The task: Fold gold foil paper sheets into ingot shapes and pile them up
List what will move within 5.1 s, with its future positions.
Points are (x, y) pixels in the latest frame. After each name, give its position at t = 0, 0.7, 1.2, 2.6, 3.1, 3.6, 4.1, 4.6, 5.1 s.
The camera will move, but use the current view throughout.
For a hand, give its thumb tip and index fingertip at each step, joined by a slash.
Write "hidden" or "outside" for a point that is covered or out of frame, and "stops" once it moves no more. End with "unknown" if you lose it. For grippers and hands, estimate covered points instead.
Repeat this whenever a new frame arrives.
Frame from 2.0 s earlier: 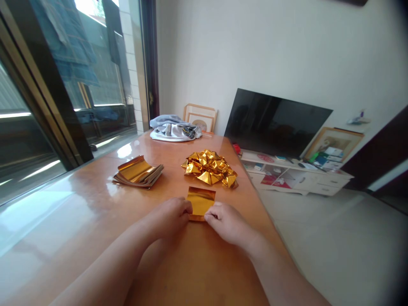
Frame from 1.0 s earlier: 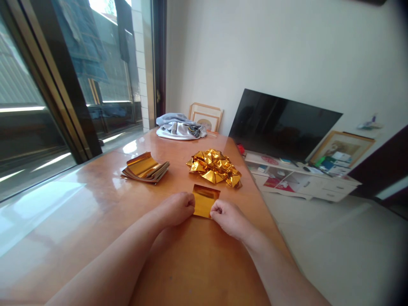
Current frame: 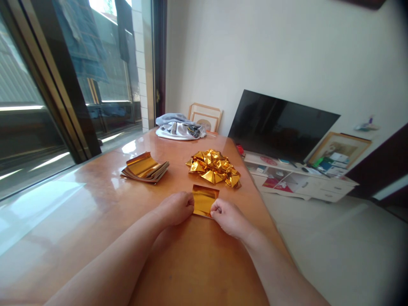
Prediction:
left hand: (190, 209)/(191, 210) (189, 205)/(191, 209) (190, 206)/(192, 207) (199, 225)/(203, 217) (200, 225)/(205, 216) (199, 226)/(205, 215) (199, 225)/(205, 215) (195, 225)/(199, 218) (187, 216)/(183, 221)
right hand: (214, 214)/(213, 215) (214, 215)/(214, 216) (215, 214)/(213, 214) (217, 216)/(212, 214) (211, 231)/(207, 215) (216, 245)/(213, 218) (220, 229)/(212, 214) (218, 241)/(210, 217) (218, 240)/(208, 217)

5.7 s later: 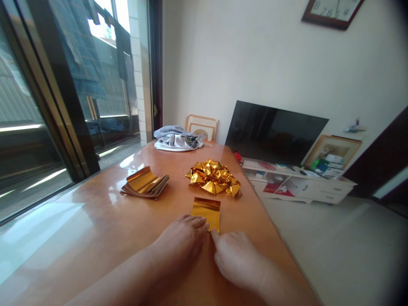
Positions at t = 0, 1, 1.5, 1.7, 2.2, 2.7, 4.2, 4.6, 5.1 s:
gold foil paper sheet: (206, 215) (204, 214) (204, 214) (205, 214) (203, 215) (208, 209) (197, 218) (198, 218) (201, 220)
left hand: (204, 238)/(209, 235) (202, 246)/(208, 237) (197, 246)/(209, 236) (196, 247)/(208, 237) (200, 244)/(207, 239) (194, 212)/(192, 214) (198, 230)/(197, 234) (204, 229)/(201, 235) (191, 235)/(192, 236)
right hand: (221, 250)/(212, 233) (214, 227)/(215, 228) (215, 228)/(217, 228) (220, 229)/(221, 228) (217, 230)/(216, 228) (214, 223)/(217, 225) (222, 205)/(221, 199) (213, 237)/(211, 232) (214, 235)/(212, 239)

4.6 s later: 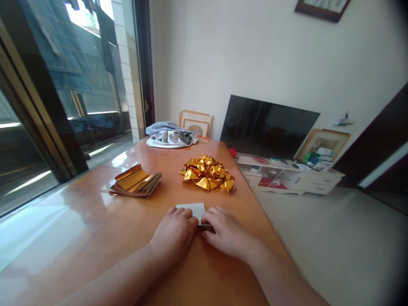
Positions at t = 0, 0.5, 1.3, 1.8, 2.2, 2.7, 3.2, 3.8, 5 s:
left hand: (197, 227)/(194, 232) (184, 232)/(185, 234) (182, 221)/(182, 226) (180, 223)/(181, 225) (180, 225)/(182, 225) (180, 226)/(183, 227) (186, 225)/(191, 227) (190, 238)/(197, 235) unknown
right hand: (207, 233)/(204, 228) (208, 232)/(205, 235) (207, 223)/(208, 226) (206, 223)/(208, 226) (205, 223)/(207, 226) (206, 224)/(208, 227) (206, 224)/(208, 226) (207, 223)/(208, 225) (207, 245)/(207, 226)

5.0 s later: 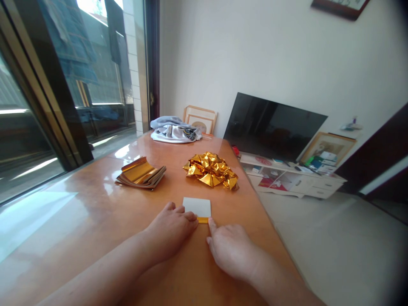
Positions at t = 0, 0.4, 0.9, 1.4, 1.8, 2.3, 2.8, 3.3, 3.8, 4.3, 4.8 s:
gold foil paper sheet: (196, 211) (196, 211) (199, 210) (196, 210) (195, 209) (195, 210) (196, 209) (197, 207) (205, 205) (206, 200) (201, 222)
right hand: (210, 238)/(209, 220) (210, 239)/(209, 220) (211, 238)/(209, 219) (212, 237)/(210, 220) (202, 229)/(203, 211) (204, 238)/(208, 220) (209, 207)/(207, 195) (205, 203)/(207, 192) (212, 205)/(213, 204) (204, 208)/(203, 205) (219, 202)/(215, 197)

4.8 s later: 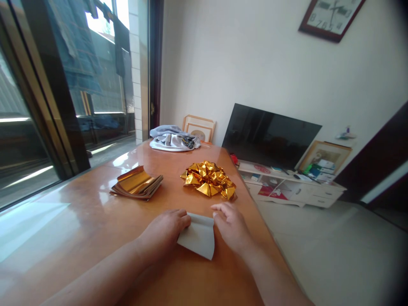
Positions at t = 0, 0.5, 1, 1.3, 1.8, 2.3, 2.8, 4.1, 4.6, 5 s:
gold foil paper sheet: (197, 235) (198, 238) (197, 249) (196, 248) (198, 249) (199, 241) (201, 234) stops
left hand: (182, 230)/(185, 234) (183, 229)/(189, 232) (186, 230)/(192, 233) (187, 233)/(189, 241) (185, 256)/(190, 244) (189, 258)/(186, 248) (195, 235)/(187, 248) (181, 236)/(187, 230) (183, 247)/(183, 250) (190, 230)/(190, 238)
right hand: (216, 214)/(212, 208) (210, 227)/(204, 223) (209, 232)/(207, 233) (209, 234)/(206, 239) (216, 280)/(216, 257) (215, 256)/(216, 254) (214, 241)/(217, 244) (210, 233)/(214, 238) (209, 247)/(208, 252) (207, 233)/(220, 242)

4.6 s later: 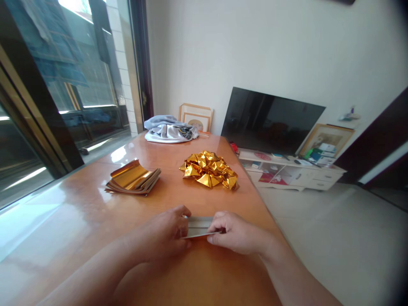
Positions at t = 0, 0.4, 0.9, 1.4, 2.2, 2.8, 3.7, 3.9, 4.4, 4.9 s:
left hand: (185, 242)/(185, 245) (191, 225)/(191, 232) (190, 228)/(186, 235) (186, 227)/(187, 226) (188, 227)/(191, 225) (198, 234)/(199, 239) (196, 235)/(202, 241) (196, 237)/(203, 241) (195, 237)/(200, 240) (187, 230)/(186, 223)
right hand: (212, 239)/(212, 245) (209, 226)/(223, 234) (210, 227)/(220, 234) (211, 225)/(219, 232) (214, 225)/(220, 231) (216, 227)/(219, 231) (222, 222)/(218, 225) (217, 242)/(214, 240) (215, 262)/(209, 233) (214, 264)/(208, 234)

